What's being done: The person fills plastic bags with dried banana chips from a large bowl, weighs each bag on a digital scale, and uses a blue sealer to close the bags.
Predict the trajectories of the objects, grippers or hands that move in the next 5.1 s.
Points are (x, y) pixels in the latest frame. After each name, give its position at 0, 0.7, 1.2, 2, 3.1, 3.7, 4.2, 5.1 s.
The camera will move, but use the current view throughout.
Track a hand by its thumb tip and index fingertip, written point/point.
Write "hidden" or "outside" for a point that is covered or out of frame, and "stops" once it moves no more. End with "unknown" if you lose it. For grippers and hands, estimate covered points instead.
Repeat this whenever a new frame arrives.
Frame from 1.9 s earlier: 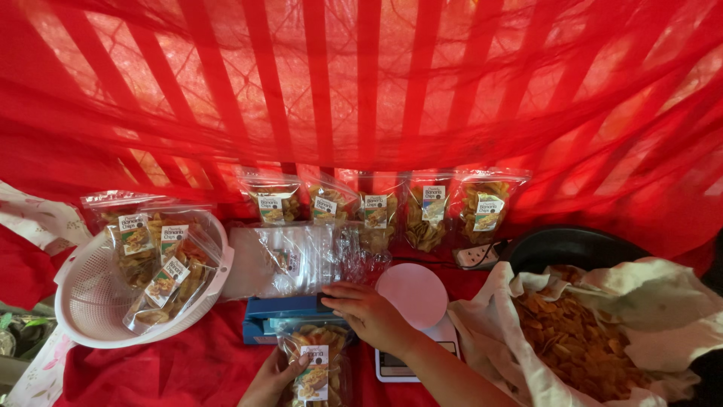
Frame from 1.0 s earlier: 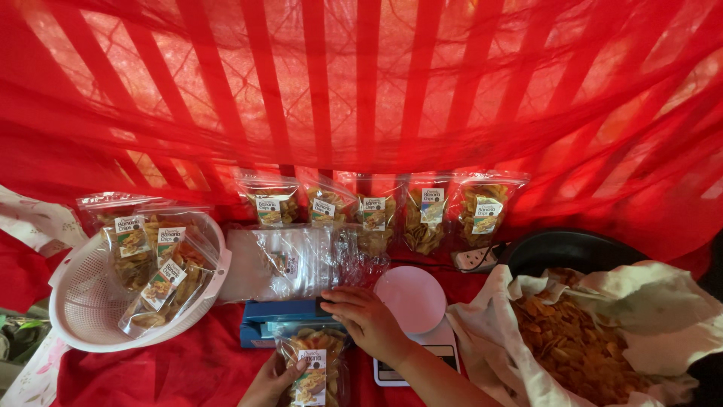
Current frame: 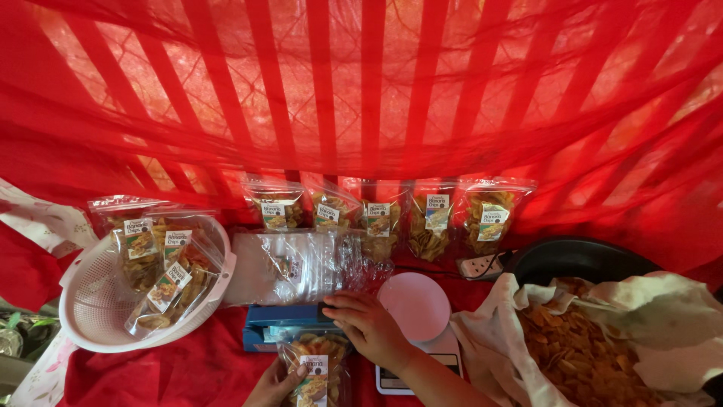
labeled bag of banana chips: (313, 372) (331, 382) (328, 380) (348, 385) (349, 382) (350, 381) (351, 380) (352, 375)
left hand: (302, 364)/(302, 350) (315, 398)/(323, 361) (316, 390)/(315, 354) (297, 372)/(338, 364) (335, 357)/(343, 345) (337, 355)/(344, 342) (338, 355)/(343, 343) (342, 359)/(344, 342)
right hand: (336, 323)/(325, 310) (329, 314)/(321, 287) (361, 342)/(361, 348) (364, 347)/(365, 352) (344, 319)/(326, 305) (346, 321)/(328, 307) stops

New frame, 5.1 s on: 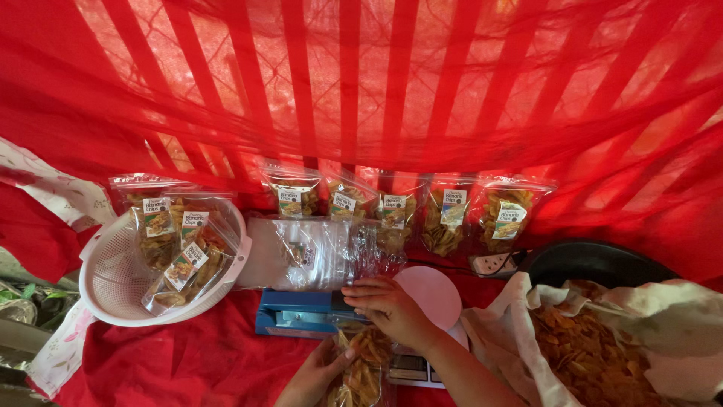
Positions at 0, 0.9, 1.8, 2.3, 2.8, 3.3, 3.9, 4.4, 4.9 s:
labeled bag of banana chips: (360, 366) (358, 364) (394, 366) (419, 378) (419, 384) (404, 347) (335, 330) (100, 238) (130, 257)
labeled bag of banana chips: (188, 268) (188, 268) (188, 268) (188, 268) (188, 268) (188, 268) (188, 268) (188, 268) (205, 254)
blue heat sealer: (310, 313) (306, 312) (328, 326) stops
left hand: (352, 350)/(353, 334) (348, 351)/(352, 335) (374, 376)/(376, 344) (395, 385)/(401, 345) (375, 378)/(411, 360) (400, 366)/(385, 311) (318, 343)/(304, 295) (102, 240)/(76, 223) (220, 276)/(192, 231)
right hand: (359, 313)/(344, 300) (357, 314)/(343, 302) (386, 296)/(376, 277) (407, 312)/(407, 317) (431, 369)/(431, 360) (431, 300)/(437, 304) (458, 281)/(441, 282) (479, 296)/(465, 288) (482, 296)/(469, 289)

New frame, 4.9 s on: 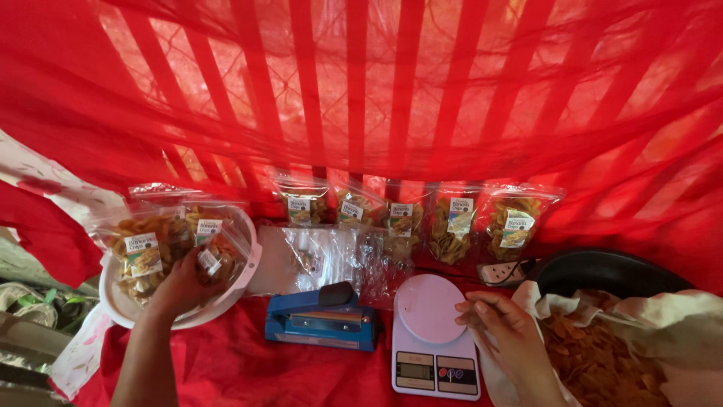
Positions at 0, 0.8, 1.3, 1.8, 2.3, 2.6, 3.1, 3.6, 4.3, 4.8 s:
labeled bag of banana chips: (212, 263) (145, 252) (177, 266) (190, 276) stops
empty clear labeled plastic bag: hidden hidden hidden (363, 265) (352, 258) (361, 262) (518, 343) (504, 354) (477, 323) (463, 321)
left hand: (227, 285)/(201, 242) (188, 263)/(113, 259) (222, 259)/(192, 232) (355, 248)/(389, 235) (355, 251)/(365, 244) (361, 249)/(367, 229) (432, 340)/(409, 296) (436, 335)/(439, 330) (405, 334)/(405, 316) (461, 351)/(458, 331)
right hand: (484, 305)/(471, 298) (482, 310)/(469, 306) (481, 313)/(468, 311) (387, 269)/(379, 255) (341, 263)/(351, 253) (371, 260)/(375, 259) (564, 349)/(560, 337) (584, 359)/(580, 345) (538, 329)/(545, 322) (466, 356)/(464, 330)

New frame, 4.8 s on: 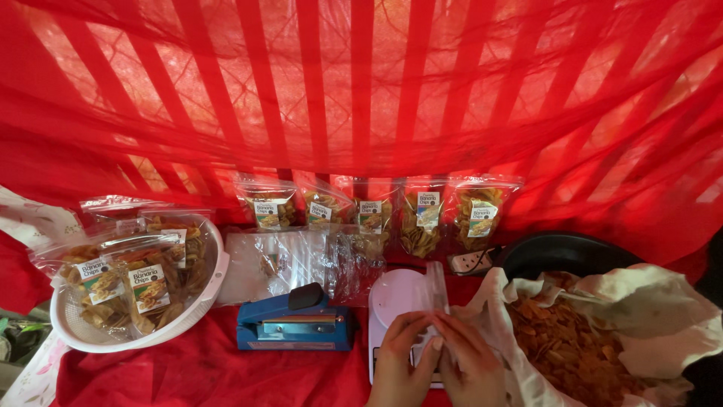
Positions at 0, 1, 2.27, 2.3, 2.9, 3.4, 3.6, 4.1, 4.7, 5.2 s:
empty clear labeled plastic bag: (437, 310) (408, 320) (398, 287) (399, 288) (403, 271) (411, 270) (428, 279) (419, 287) (416, 283) (424, 285)
left hand: (436, 340)/(432, 320) (420, 329)/(417, 335) (408, 285)/(408, 290) (407, 284)/(408, 289) (396, 276)/(392, 286) (418, 289)/(416, 291) (415, 299)/(414, 269) (420, 305)/(395, 265) (411, 305)/(417, 306) (420, 307)/(416, 311)
right hand: (442, 344)/(438, 318) (416, 352)/(414, 314) (413, 280)/(413, 276) (413, 279)/(413, 275) (428, 276)/(436, 265) (419, 316)/(422, 269) (452, 296)/(463, 264) (409, 334)/(422, 299) (418, 328)/(419, 302) (423, 325)/(428, 296)

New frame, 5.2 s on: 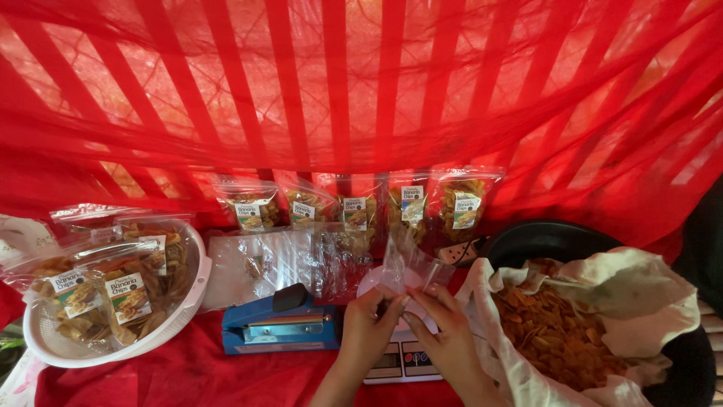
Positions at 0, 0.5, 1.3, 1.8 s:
left hand: (404, 299)/(400, 303) (409, 320)/(403, 312) (400, 313)/(392, 305) (391, 314)/(390, 301)
right hand: (409, 317)/(412, 288) (405, 325)/(400, 308) (402, 337)/(399, 322) (421, 307)/(418, 297)

